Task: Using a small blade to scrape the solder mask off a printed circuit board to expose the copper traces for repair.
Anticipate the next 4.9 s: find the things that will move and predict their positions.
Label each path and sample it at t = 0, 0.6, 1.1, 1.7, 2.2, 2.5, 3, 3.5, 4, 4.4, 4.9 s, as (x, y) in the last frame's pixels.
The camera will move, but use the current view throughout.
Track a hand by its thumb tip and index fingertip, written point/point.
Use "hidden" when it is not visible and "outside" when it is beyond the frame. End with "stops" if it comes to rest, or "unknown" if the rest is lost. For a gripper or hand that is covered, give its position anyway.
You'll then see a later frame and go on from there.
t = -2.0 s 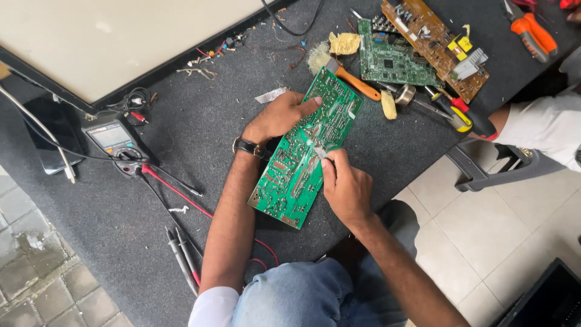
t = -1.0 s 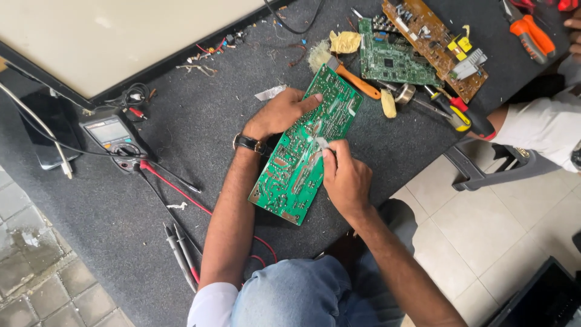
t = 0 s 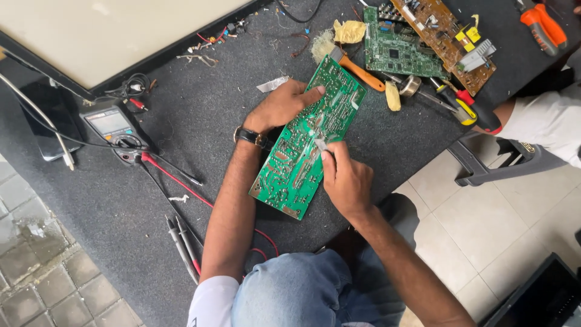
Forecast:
long green circuit board: (308, 138) (308, 138) (308, 137) (306, 140) (267, 19) (324, 6) (257, 39) (295, 122) (306, 125) (311, 136) (308, 141)
small metal blade: (320, 145) (323, 140) (321, 144) (325, 149) (338, 147) (335, 148) (335, 149) (345, 146) (347, 155) (333, 156) (331, 155)
left hand: (323, 91)/(308, 112) (324, 92)/(309, 113) (325, 91)/(311, 112) (321, 88)/(309, 110) (255, 34)/(258, 32) (300, 53)/(268, 74) (223, 19)/(224, 48) (289, 80)/(287, 90) (318, 90)/(289, 105) (323, 94)/(287, 106) (322, 95)/(296, 116)
right hand: (324, 153)/(327, 151) (327, 148)/(330, 147) (324, 152)/(328, 151) (331, 157)/(332, 156) (342, 157)/(343, 156) (340, 159)/(340, 156) (340, 160)/(341, 157) (350, 155)/(348, 152) (352, 162)/(352, 162) (341, 165)/(340, 165) (337, 164)/(336, 159)

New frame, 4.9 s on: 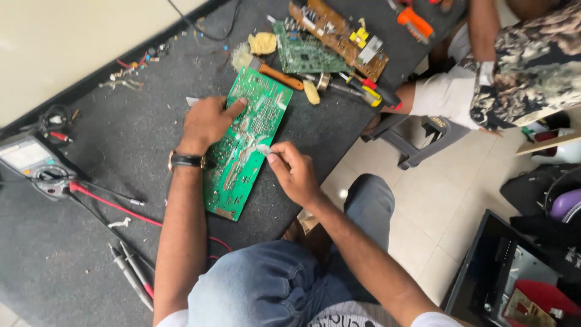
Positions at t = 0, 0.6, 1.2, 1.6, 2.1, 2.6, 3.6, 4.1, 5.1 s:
left hand: (246, 100)/(228, 122) (251, 104)/(228, 121) (254, 101)/(226, 117) (252, 98)/(222, 118) (253, 95)/(230, 118) (254, 94)/(228, 110) (251, 92)/(223, 104) stops

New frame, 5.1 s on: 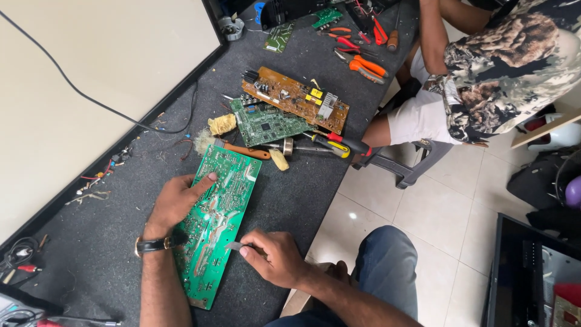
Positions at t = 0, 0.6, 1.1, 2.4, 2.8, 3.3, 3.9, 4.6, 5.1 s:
left hand: (216, 175)/(191, 195) (215, 174)/(196, 197) (215, 174)/(189, 194) (214, 175)/(194, 199) (214, 175)/(195, 198) (214, 175)/(194, 198) (213, 175)/(204, 199) (213, 174)/(189, 196) (208, 179)/(208, 188)

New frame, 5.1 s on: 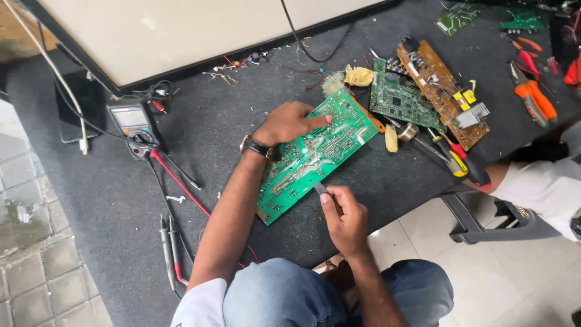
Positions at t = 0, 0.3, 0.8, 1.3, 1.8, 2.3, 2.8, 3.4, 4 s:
left hand: (331, 119)/(318, 128) (331, 117)/(316, 130) (330, 117)/(316, 129) (329, 116)/(315, 130) (331, 117)/(316, 129) (330, 117)/(312, 131) (333, 116)/(303, 128) (333, 116)/(308, 134) (331, 116)/(310, 131)

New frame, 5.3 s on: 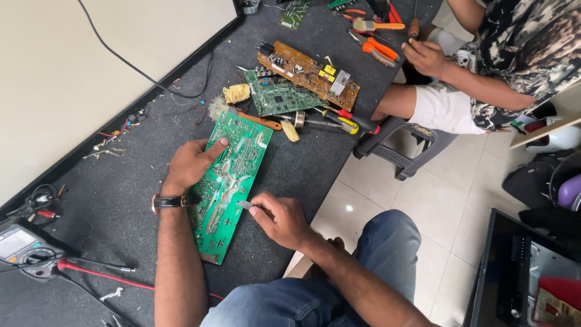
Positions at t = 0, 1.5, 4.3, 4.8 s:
long green circuit board: (227, 186) (228, 185) (219, 170) (223, 167)
small metal blade: (244, 205) (271, 201) hidden hidden
left hand: (225, 138)/(217, 162) (226, 142)/(219, 162) (208, 135)/(209, 155) (210, 131)/(208, 152)
right hand: (253, 208)/(252, 206) (274, 213)/(274, 204) unknown

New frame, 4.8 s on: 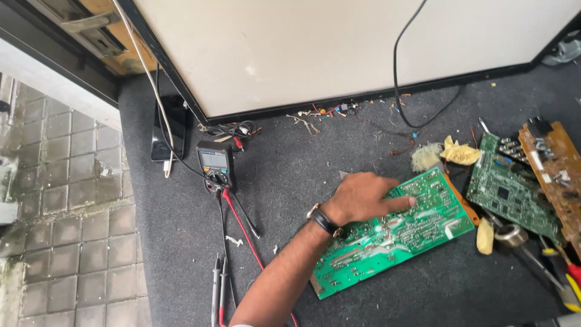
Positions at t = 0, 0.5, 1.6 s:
long green circuit board: (392, 233) (384, 237) (374, 241)

